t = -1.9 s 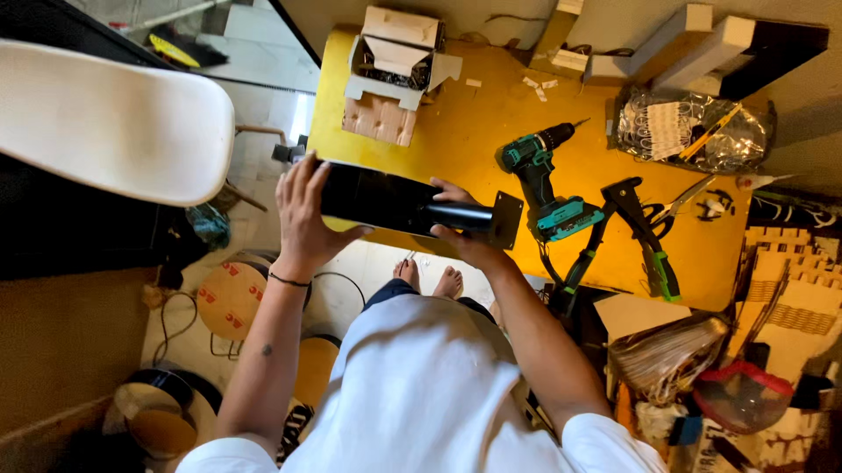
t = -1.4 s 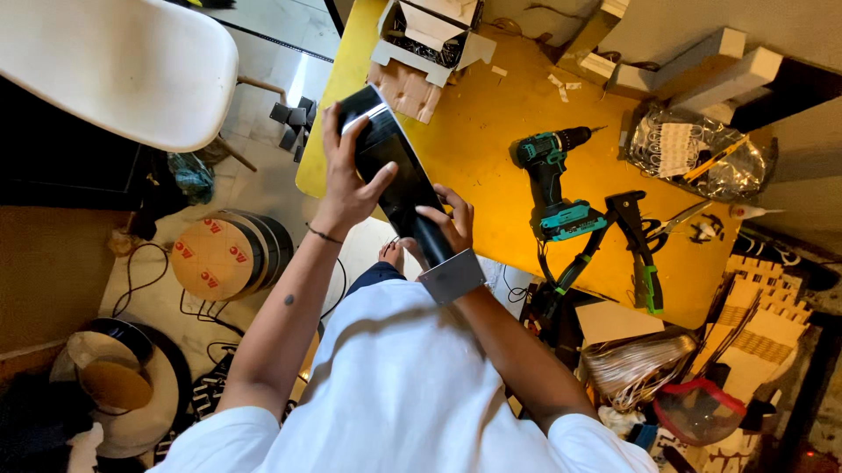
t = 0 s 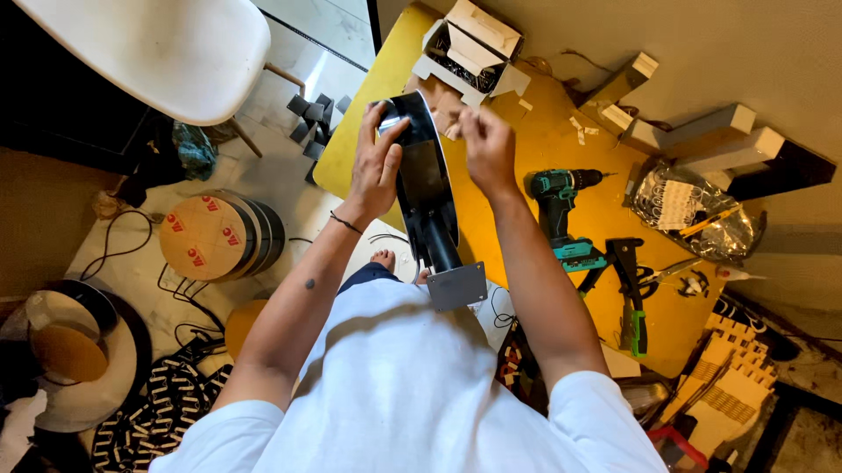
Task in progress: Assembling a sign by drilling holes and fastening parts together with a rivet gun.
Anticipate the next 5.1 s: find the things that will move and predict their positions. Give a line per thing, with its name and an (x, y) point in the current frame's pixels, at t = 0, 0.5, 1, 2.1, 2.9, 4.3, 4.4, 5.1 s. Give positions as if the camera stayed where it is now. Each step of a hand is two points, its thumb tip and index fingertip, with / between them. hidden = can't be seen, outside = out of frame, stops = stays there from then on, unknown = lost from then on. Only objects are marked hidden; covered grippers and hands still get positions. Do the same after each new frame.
black round sign with mounting post: (425, 188) (423, 190) (424, 193) (423, 182) (454, 188) (469, 194) (470, 194) (479, 204)
teal and black cordless drill: (559, 217) (559, 217) (559, 217) (559, 217) (559, 217) (572, 211) (582, 215) (658, 299)
left hand: (397, 149)/(410, 122) (371, 135)/(362, 155) (403, 158)/(375, 120) (404, 146)/(380, 107) (446, 191)/(449, 145) (449, 216)/(482, 187) (450, 217)/(482, 189) (465, 230)/(502, 203)
right hand: (465, 109)/(451, 127) (435, 180)/(440, 136) (428, 155)/(426, 127) (418, 142)/(421, 117) (499, 274)/(547, 224) (559, 216)/(583, 192) (563, 218)/(593, 191) (641, 296)/(649, 280)

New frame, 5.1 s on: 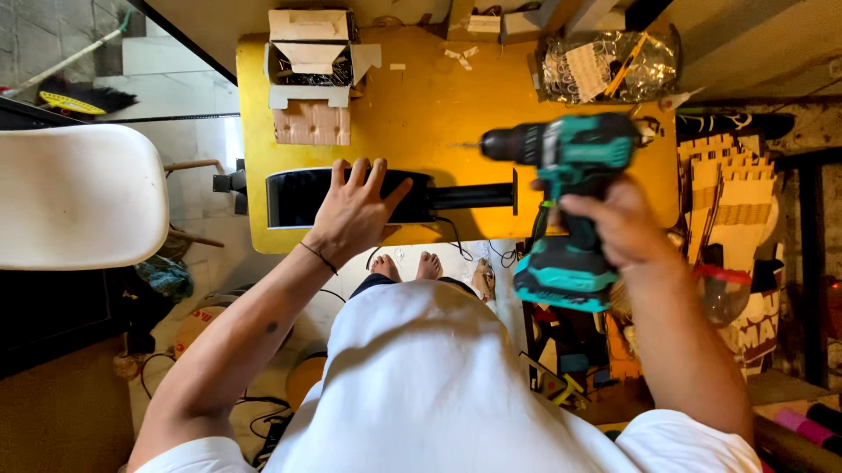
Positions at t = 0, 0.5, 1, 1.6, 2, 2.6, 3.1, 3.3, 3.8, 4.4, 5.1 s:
teal and black cordless drill: (575, 197) (515, 210) (509, 206) (507, 198) stops
right hand: (556, 205)/(558, 184) (494, 207)/(498, 205) (489, 200)/(489, 202) (488, 194)/(491, 199) (487, 194)/(488, 196) stops

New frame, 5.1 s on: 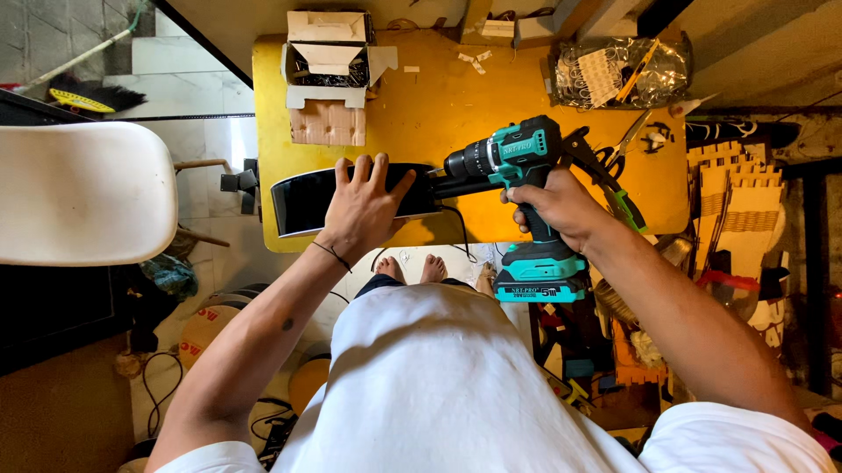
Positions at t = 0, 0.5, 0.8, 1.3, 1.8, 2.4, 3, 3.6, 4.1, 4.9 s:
black round sign with mounting post: (391, 192) (392, 190) (392, 191) (387, 191) (390, 192) (375, 195) (364, 196) (335, 197) (325, 204) (347, 199)
teal and black cordless drill: (531, 194) (532, 193) (532, 194) (524, 192) (616, 140) (507, 128) (508, 134) (496, 135) stops
left hand: (402, 224)/(410, 177) (401, 222)/(409, 177) (401, 222)/(410, 176) (398, 222)/(403, 176) (399, 223)/(404, 170) (377, 224)/(380, 181) (375, 226)/(376, 181) (368, 193)/(374, 177) (359, 192)/(359, 178) (383, 199)/(386, 176)
right hand: (507, 193)/(505, 192) (508, 191)/(507, 193) (508, 193)/(505, 190) (498, 191)/(500, 192) (606, 128)/(602, 104) (493, 135)/(502, 99) (481, 136)/(491, 107) (343, 78)/(344, 87) (351, 80)/(355, 83) (353, 58)/(349, 58)

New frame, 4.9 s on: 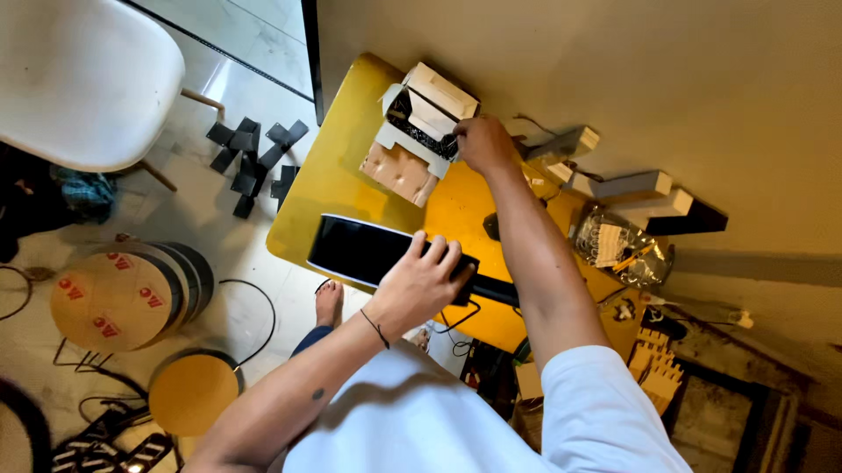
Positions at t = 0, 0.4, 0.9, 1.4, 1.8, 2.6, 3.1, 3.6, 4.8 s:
black round sign with mounting post: (418, 267) (442, 273) (463, 281) stops
small metal rivet: hidden hidden (510, 300) (502, 283) (495, 271) (478, 260) (478, 261) (478, 264) hidden
left hand: (453, 284)/(468, 269) (455, 307)/(481, 264) (446, 306)/(480, 271) stops
right hand: (462, 135)/(456, 132) (597, 167)/(599, 166) (512, 299)/(504, 294) (496, 313)/(487, 317) (499, 276)/(499, 277) (481, 268)/(478, 260) (479, 267)/(479, 263) (483, 266)/(476, 264) (604, 364)/(635, 356)

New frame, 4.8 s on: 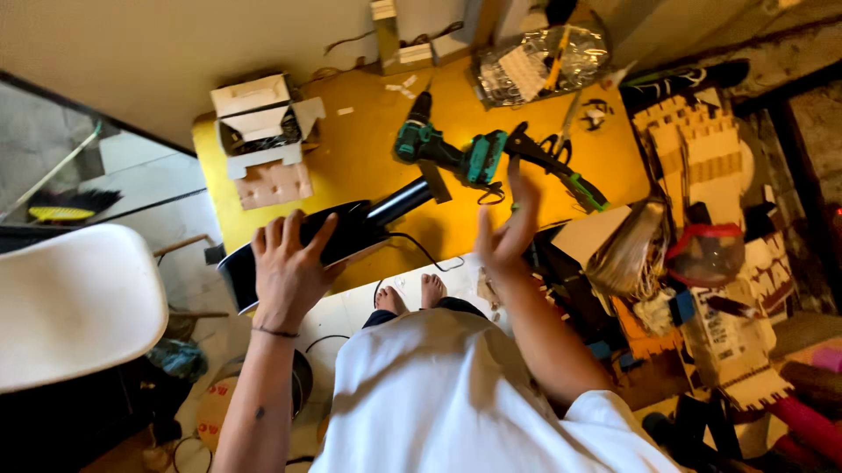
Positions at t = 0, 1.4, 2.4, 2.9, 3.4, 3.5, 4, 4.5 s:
black rivet gun with green handles: (533, 164) (503, 264) (435, 247) (428, 247) (417, 253) (417, 253) (417, 251) (418, 261)
right hand: (486, 204)/(510, 173) (501, 296)/(500, 263) (444, 250)/(444, 239) (436, 255)/(437, 241) (412, 254)/(402, 241) (419, 252)/(409, 240) (416, 247)/(418, 243) (385, 261)/(397, 267)

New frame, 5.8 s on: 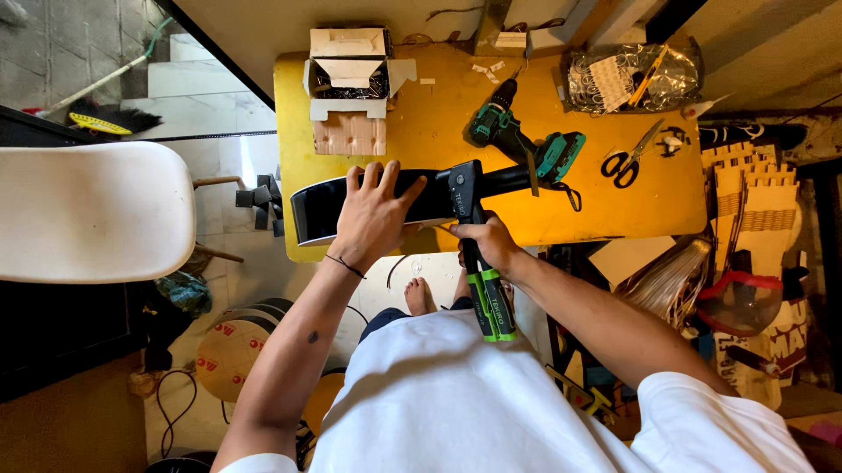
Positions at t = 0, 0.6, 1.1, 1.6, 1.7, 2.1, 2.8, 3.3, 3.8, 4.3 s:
black rivet gun with green handles: (479, 238) (488, 230) (487, 231) (486, 232) (486, 233) (487, 230) (490, 226) (487, 230) (489, 229) (499, 216)
right hand: (451, 233)/(458, 238) (491, 231)/(482, 226) (470, 234)/(467, 228) (466, 235)/(466, 225) (465, 235)/(464, 227) (465, 227)/(461, 227) (483, 238)/(477, 232) (466, 239)/(466, 240) (467, 234)/(466, 237) (471, 221)/(477, 226)

